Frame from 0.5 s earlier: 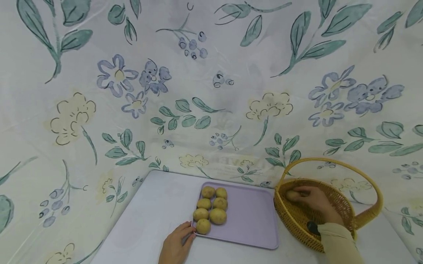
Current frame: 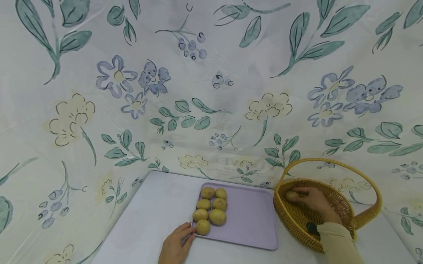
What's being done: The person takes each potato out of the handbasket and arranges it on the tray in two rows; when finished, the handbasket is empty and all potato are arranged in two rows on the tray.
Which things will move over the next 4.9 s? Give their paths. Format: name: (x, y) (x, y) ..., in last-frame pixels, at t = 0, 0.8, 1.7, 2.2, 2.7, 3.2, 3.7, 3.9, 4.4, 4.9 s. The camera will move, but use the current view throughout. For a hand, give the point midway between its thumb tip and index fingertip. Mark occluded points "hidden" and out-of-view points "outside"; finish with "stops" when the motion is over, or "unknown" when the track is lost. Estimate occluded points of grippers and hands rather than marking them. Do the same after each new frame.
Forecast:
yellow potato: (292, 196) (292, 194) (291, 193) (286, 193) (277, 197) (263, 203) (249, 211) (244, 214) (227, 221) (220, 226)
right hand: (288, 195) (288, 194) (288, 192) (282, 192) (273, 196) (259, 203) (245, 210) (240, 213) (223, 220) (215, 226)

